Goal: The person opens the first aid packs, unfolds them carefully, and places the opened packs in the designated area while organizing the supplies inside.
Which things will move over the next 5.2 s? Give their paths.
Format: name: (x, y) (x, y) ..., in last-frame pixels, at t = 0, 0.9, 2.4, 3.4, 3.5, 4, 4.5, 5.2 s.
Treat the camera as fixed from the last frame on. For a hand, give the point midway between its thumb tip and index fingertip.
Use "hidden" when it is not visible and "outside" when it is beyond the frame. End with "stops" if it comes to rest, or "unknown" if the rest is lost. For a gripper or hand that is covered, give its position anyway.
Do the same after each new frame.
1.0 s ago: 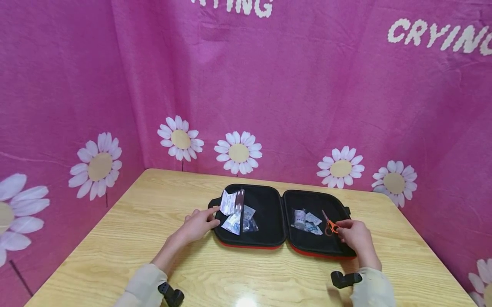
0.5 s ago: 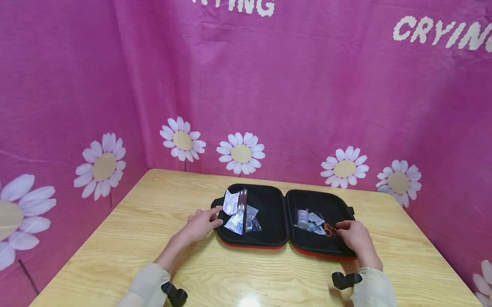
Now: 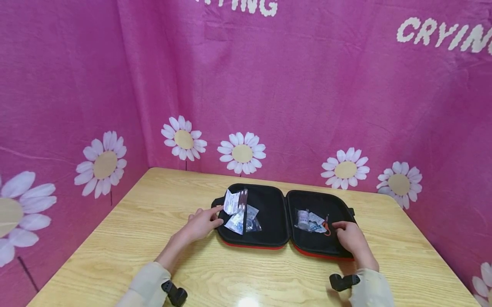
orange-handled scissors: (325, 227) (321, 226) (309, 229) stops
right hand: (335, 224) (327, 214) (317, 206) (278, 207) (272, 206) (246, 212) (241, 218) (247, 222)

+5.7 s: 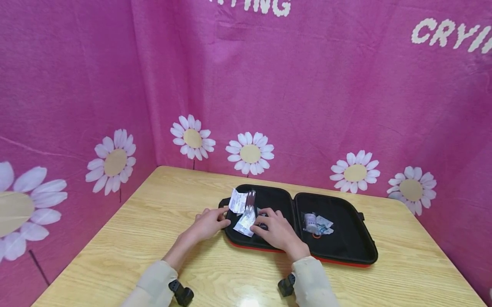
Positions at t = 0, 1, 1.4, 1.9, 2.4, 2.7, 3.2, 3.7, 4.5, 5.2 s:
pale blue-white plastic packet: (245, 223) (246, 223) (258, 219) (265, 216) (277, 218) stops
right hand: (254, 225) (243, 224) (251, 222) (249, 219) (251, 216) (249, 212) (249, 211) (246, 213) stops

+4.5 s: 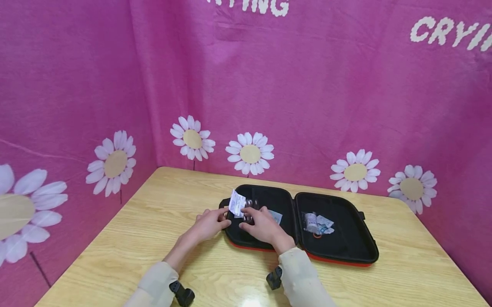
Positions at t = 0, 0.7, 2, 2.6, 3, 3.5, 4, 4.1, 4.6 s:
white printed sachet: (237, 203) (237, 203) (237, 203) (237, 204) (237, 204) (239, 207) (245, 213) (245, 214) (253, 221)
pack of brown iodine swabs: (251, 208) (253, 207) (261, 206) stops
right hand: (244, 214) (246, 213) (254, 206) (246, 209) (243, 215) (243, 218) (247, 219) (246, 217) (253, 222)

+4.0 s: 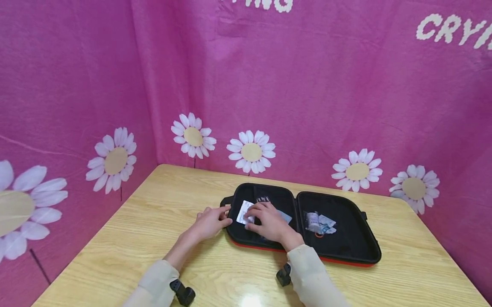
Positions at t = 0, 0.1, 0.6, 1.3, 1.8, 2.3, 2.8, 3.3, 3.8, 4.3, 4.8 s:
white printed sachet: (246, 212) (246, 213) (254, 220) (258, 224) (263, 226) (267, 225) stops
right hand: (248, 218) (247, 216) (255, 221) (255, 221) (258, 218) (272, 211) (300, 203) (338, 202) (367, 212) (369, 220) (369, 225)

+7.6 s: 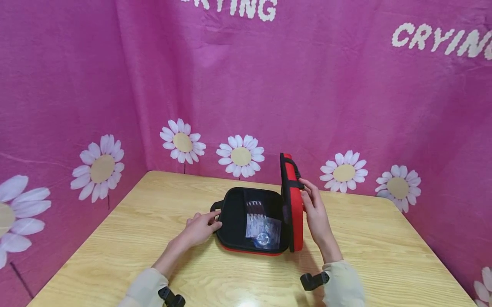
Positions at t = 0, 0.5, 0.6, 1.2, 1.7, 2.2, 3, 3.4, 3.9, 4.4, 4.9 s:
red first aid case: (265, 211) (257, 213) (254, 213) (255, 215) (255, 217) (256, 219) (253, 223) stops
left hand: (226, 213) (225, 213) (225, 213) (225, 214) (225, 214) (222, 214) (228, 210) (230, 218) (230, 226) (231, 229) (232, 229)
right hand: (302, 183) (263, 190) (257, 192) (236, 208) (233, 209) (235, 217) (279, 203) (287, 214) (287, 220) (293, 225) (295, 225)

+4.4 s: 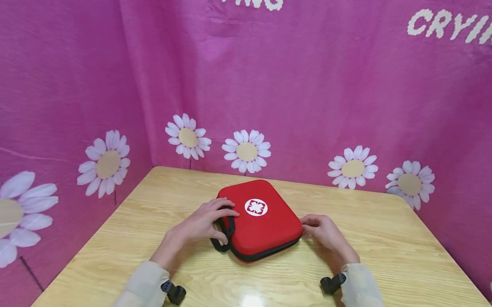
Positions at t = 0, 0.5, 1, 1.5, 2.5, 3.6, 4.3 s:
left hand: (237, 225) (238, 226) (237, 226) (241, 229) (247, 235) (262, 227) (244, 214)
right hand: (300, 223) (302, 222) (304, 225) (304, 227) (307, 230) (299, 232) (301, 229)

